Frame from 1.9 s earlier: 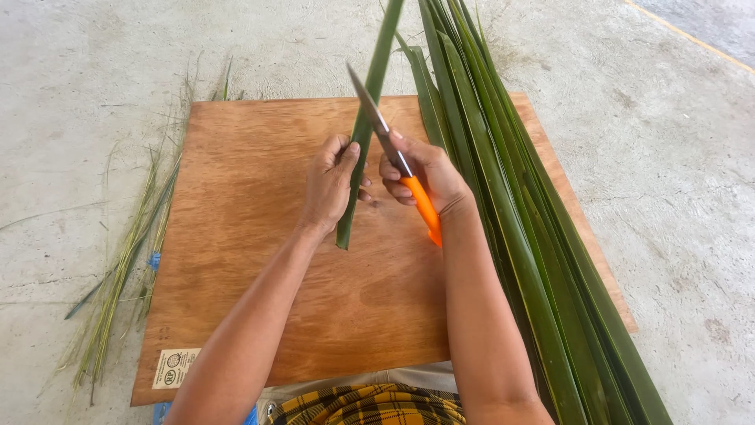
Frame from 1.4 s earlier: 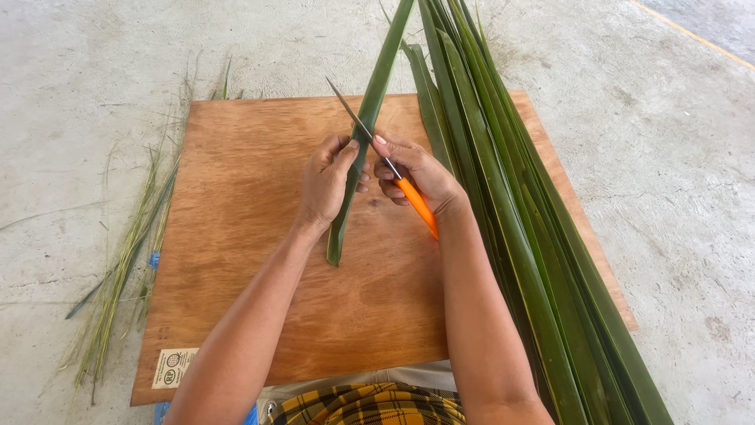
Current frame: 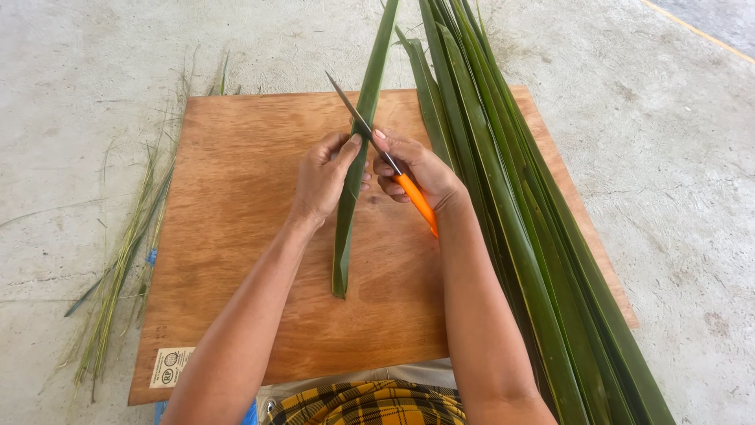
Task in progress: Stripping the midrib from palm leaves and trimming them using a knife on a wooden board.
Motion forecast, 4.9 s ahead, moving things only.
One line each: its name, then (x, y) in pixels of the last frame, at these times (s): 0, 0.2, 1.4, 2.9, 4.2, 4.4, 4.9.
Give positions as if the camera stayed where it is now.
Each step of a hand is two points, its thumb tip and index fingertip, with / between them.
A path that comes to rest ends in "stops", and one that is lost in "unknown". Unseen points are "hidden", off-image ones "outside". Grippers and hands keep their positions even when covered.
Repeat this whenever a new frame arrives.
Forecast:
long green palm leaf: (360, 136) (358, 137) (359, 155) (353, 168) (343, 175) (341, 178) (338, 184)
right hand: (379, 130)/(374, 146) (374, 134)/(362, 144) (390, 119)/(391, 145) (375, 135)/(361, 144) (382, 127)/(375, 145) (378, 131)/(370, 146) (378, 133)/(358, 138)

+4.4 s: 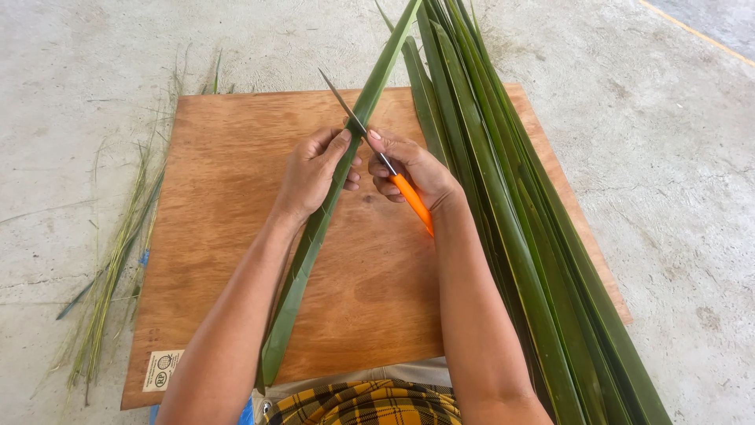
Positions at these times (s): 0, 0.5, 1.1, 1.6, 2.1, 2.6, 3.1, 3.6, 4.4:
long green palm leaf: (336, 177) (333, 183) (333, 192) (329, 195) (335, 196) (336, 200) (332, 202) (331, 203) (324, 205)
left hand: (347, 132)/(359, 143) (341, 131)/(354, 141) (345, 132)/(358, 146) (340, 137)/(352, 149) (353, 148)/(357, 164) (344, 134)/(360, 149) (346, 138)/(359, 149) (348, 135)/(358, 143) (345, 150)/(350, 163)
right hand: (373, 130)/(365, 145) (372, 132)/(353, 137) (369, 133)/(349, 136) (359, 144)/(343, 145) (385, 123)/(374, 142) (369, 134)/(348, 133) (372, 134)/(368, 152) (371, 133)/(368, 155) (385, 122)/(392, 154)

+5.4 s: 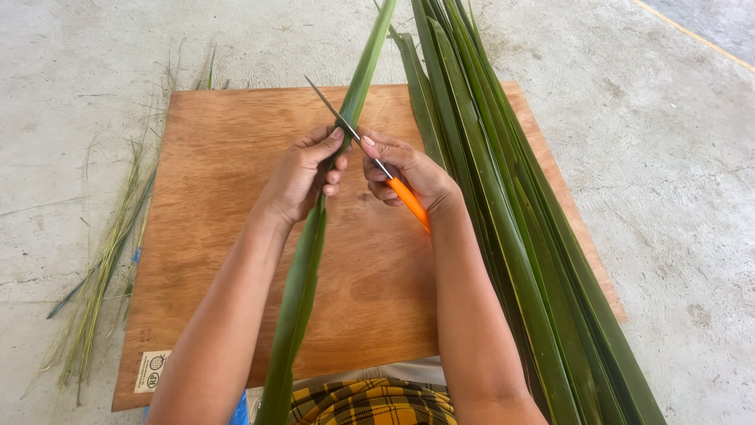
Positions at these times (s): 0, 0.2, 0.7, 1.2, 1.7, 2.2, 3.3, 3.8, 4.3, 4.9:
long green palm leaf: (317, 208) (306, 209) (325, 207) (322, 207) (327, 207) (326, 205) (322, 206) (327, 206) stops
left hand: (339, 131)/(346, 146) (335, 136)/(338, 150) (355, 149)/(358, 156) (344, 137)/(350, 143) (349, 145)/(353, 151) (339, 139)/(345, 141) (338, 134)/(349, 142) (349, 144)/(352, 148) (339, 141)/(344, 143) (340, 134)/(352, 154)
right hand: (366, 136)/(351, 145) (362, 139)/(342, 136) (376, 129)/(355, 121) (376, 129)/(353, 120) (373, 130)/(349, 120) (369, 139)/(347, 123) (371, 134)/(349, 133) stops

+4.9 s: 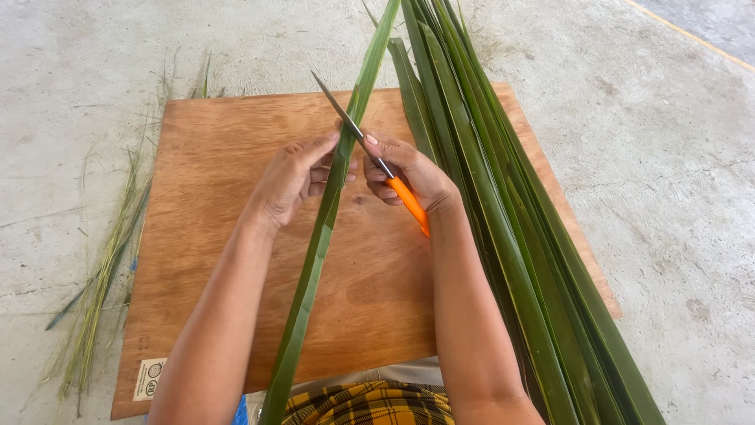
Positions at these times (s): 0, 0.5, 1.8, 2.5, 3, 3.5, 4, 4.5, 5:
orange-handled knife: (374, 153) (374, 155) (376, 154) (372, 156) (369, 161) (362, 158) (366, 162) (357, 157) (354, 157)
long green palm leaf: (328, 210) (326, 211) (328, 209) (326, 210) (314, 214) (312, 214) stops
left hand: (334, 137)/(347, 156) (347, 151)/(348, 156) (344, 162)/(346, 164) (337, 142)/(351, 147) (341, 143)/(349, 149) (333, 140)/(344, 149) (326, 136)/(333, 149) (321, 138)/(328, 153) (321, 135)/(322, 155)
right hand: (371, 136)/(345, 135) (369, 137)/(345, 134) (374, 137)/(350, 137) (369, 140)/(345, 134) (362, 148)/(342, 134) (351, 156)/(345, 127) (357, 153)/(339, 127) (346, 156)/(341, 127) (344, 159)/(342, 127)

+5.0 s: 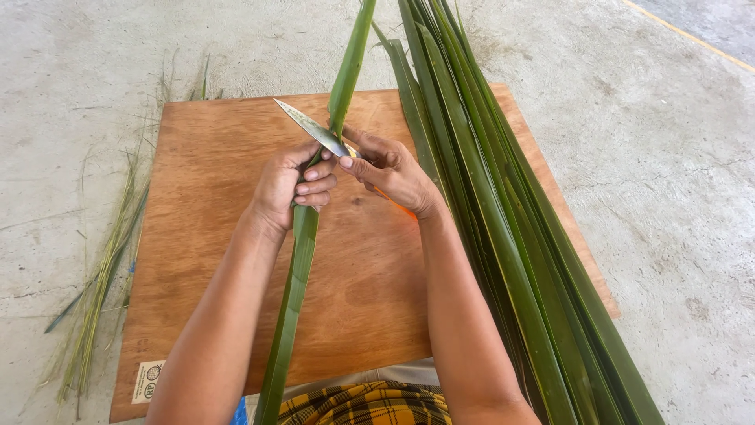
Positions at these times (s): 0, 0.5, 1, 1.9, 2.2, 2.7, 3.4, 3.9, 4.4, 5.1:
orange-handled knife: (350, 159) (358, 162) (351, 157) (361, 145) (369, 142) (386, 126) (367, 154) (339, 170) (351, 160) (345, 164)
long green palm leaf: (306, 220) (308, 221) (306, 223) (289, 244) (282, 252) (238, 261) (263, 254) (300, 262) (299, 266) (295, 269)
short palm leaf strip: hidden hidden hidden hidden hidden (317, 139) (340, 180) (339, 208) (353, 213) (353, 213)
left hand: (317, 137)/(319, 157) (319, 137)/(327, 154) (319, 142)/(319, 160) (314, 164)/(316, 184) (313, 173)/(312, 194) (276, 184)/(272, 201) (287, 156)/(302, 168) (318, 158)/(332, 170) (315, 156)/(319, 155) (316, 162)/(332, 170)
right hand: (340, 161)/(338, 129) (350, 151)/(333, 131) (340, 164)/(342, 127) (340, 155)/(349, 107) (345, 149)/(356, 101) (374, 129)/(385, 91) (349, 144)/(353, 105) (325, 177)/(329, 131) (337, 168)/(341, 122) (332, 175)/(328, 139)

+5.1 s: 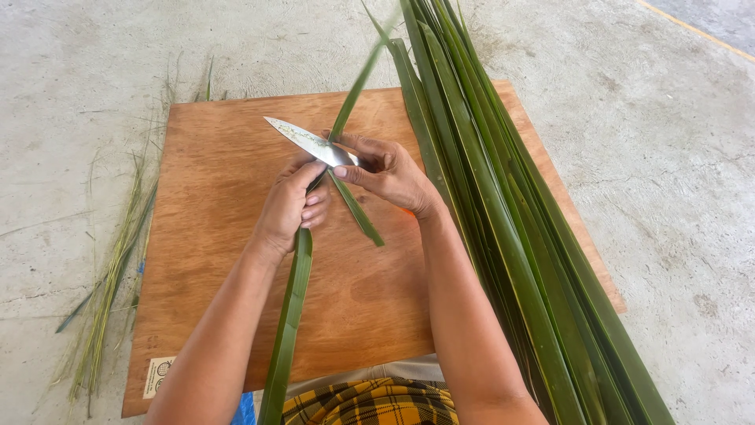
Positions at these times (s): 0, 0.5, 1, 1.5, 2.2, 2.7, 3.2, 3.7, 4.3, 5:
orange-handled knife: (348, 162) (343, 171) (341, 171) (349, 163) (350, 168) (358, 164) (356, 161) (357, 158) (363, 152) (392, 131)
long green palm leaf: (300, 266) (302, 265) (300, 265) (294, 269) (297, 270) (302, 274) (303, 273) (303, 275) (303, 275) (291, 282)
left hand: (319, 159)/(335, 168) (318, 157)/(330, 168) (320, 160)/(330, 175) (321, 163)/(334, 176) (326, 164)/(335, 177) (330, 163)/(340, 169) (327, 163)/(335, 154) (335, 161)/(342, 156) (338, 164)/(345, 158) (327, 171)/(335, 169)
right hand: (335, 172)/(331, 137) (334, 174)/(321, 148) (334, 178)/(323, 152) (334, 177)/(335, 144) (331, 182)/(330, 147) (333, 176)/(337, 140) (339, 172)/(343, 130) (340, 169)/(341, 135) (346, 159)/(347, 121) (382, 124)/(385, 98)

